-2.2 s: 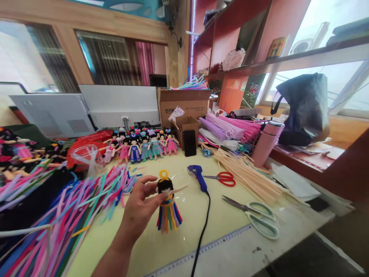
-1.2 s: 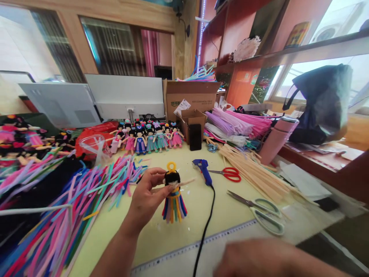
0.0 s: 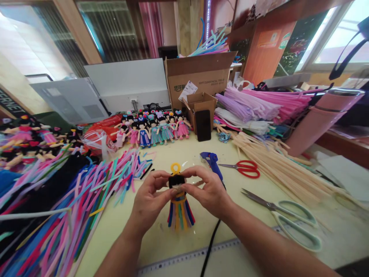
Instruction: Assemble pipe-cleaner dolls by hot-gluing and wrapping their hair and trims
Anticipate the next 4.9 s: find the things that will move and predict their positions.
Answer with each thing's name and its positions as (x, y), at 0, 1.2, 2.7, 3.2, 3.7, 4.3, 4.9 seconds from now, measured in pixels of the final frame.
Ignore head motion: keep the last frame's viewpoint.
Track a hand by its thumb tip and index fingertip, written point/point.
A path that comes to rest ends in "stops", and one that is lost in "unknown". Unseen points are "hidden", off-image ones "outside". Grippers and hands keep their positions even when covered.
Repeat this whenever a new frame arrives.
pipe-cleaner doll with rainbow skirt: (179, 199) (180, 198) (185, 212) (185, 214) (179, 199) (175, 186) (171, 180)
left hand: (177, 189)/(168, 178) (178, 189)/(169, 181) (187, 199)/(177, 183) (189, 200)/(179, 181) (179, 187)/(170, 172) (164, 176)/(162, 166) (173, 181)/(174, 177)
right hand: (181, 186)/(180, 178) (182, 185)/(181, 180) (187, 174)/(183, 173) (186, 179)/(183, 178) (191, 166)/(187, 161) (174, 194)/(174, 187) (173, 200)/(176, 189)

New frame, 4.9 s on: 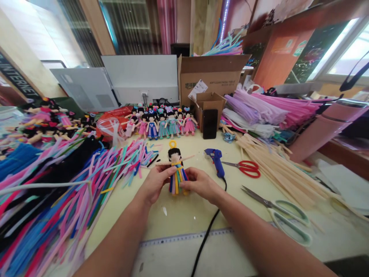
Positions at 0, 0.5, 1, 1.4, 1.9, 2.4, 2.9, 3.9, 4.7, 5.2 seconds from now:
pipe-cleaner doll with rainbow skirt: (177, 168) (176, 167) (177, 166) (177, 166) (179, 168) (177, 169) (180, 166) (166, 128) (167, 165) (180, 172)
left hand: (180, 169)/(180, 166) (180, 169)/(178, 165) (180, 169)/(179, 164) (180, 168)/(179, 164) (182, 171)/(181, 167) (181, 171)/(181, 166) (175, 167)/(176, 162) (150, 156)/(151, 159) (171, 164)/(174, 161) (185, 174)/(185, 168)
right hand: (178, 186)/(180, 177) (178, 183)/(179, 177) (182, 171)/(180, 176) (181, 174)/(179, 174) (180, 181)/(182, 175) (180, 178)/(181, 171) (177, 174)/(179, 166) (165, 134)/(168, 131) (172, 171)/(175, 163) (183, 177)/(186, 169)

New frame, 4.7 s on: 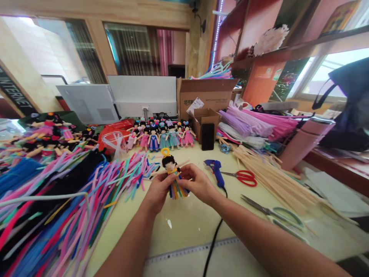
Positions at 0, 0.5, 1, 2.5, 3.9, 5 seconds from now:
pipe-cleaner doll with rainbow skirt: (174, 175) (185, 183) (189, 185) (182, 191) (185, 196) (186, 198)
left hand: (179, 174)/(180, 171) (191, 184)/(190, 178) (192, 187)/(188, 180) (179, 177)/(175, 170) (150, 167)/(145, 174) (173, 194)/(175, 195)
right hand: (178, 181)/(180, 173) (189, 187)/(190, 179) (186, 192)/(188, 185) (188, 199)/(184, 191) (192, 199)/(191, 193) (194, 202)/(196, 196)

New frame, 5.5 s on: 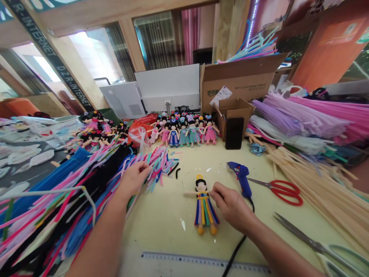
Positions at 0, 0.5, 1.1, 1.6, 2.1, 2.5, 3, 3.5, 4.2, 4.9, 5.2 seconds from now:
left hand: (151, 168)/(148, 174) (156, 183)/(153, 189) (195, 227)/(188, 235) (181, 225)/(186, 235) (183, 224)/(183, 237) (197, 142)/(197, 145) (234, 93)/(236, 96) (220, 114)/(221, 115) (189, 193)/(189, 187) (186, 192)/(191, 194) (181, 190)/(186, 190)
right hand: (211, 191)/(218, 201) (207, 197)/(214, 204) (192, 223)/(191, 237) (192, 227)/(187, 238) (193, 228)/(189, 239) (199, 242)/(190, 243) unknown

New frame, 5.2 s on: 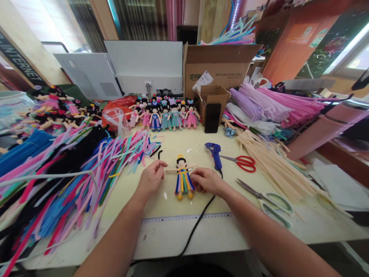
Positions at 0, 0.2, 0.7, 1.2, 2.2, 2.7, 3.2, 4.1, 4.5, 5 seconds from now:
pipe-cleaner doll with rainbow skirt: (183, 175) (182, 175) (181, 165) (184, 160) (181, 163) (182, 164) (183, 160) (183, 161) (183, 163) (184, 160)
left hand: (162, 169)/(167, 168) (174, 172)/(176, 176) (176, 169)/(179, 165) (185, 160)/(184, 160) (186, 168)/(182, 163) (185, 169)/(183, 163) (178, 159)/(179, 160) (184, 163)/(182, 158) (184, 166)/(182, 158) (172, 158)/(170, 155)
right hand: (192, 177)/(192, 182) (187, 176)/(191, 182) (184, 170)/(186, 170) (190, 161)/(189, 164) (184, 177)/(186, 172) (183, 176)/(183, 173) (185, 170)/(185, 166) stops

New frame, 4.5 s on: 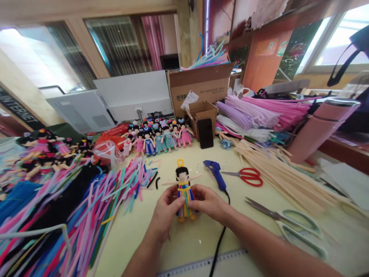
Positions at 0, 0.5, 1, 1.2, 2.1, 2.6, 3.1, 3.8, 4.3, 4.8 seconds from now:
left hand: (186, 197)/(182, 186) (171, 190)/(168, 185) (126, 211)/(121, 208) (108, 220)/(103, 215) (93, 230)/(89, 226) (93, 232)/(90, 229) (102, 228)/(97, 225) (104, 228)/(102, 223) (97, 229)/(96, 225) (58, 246)/(64, 242)

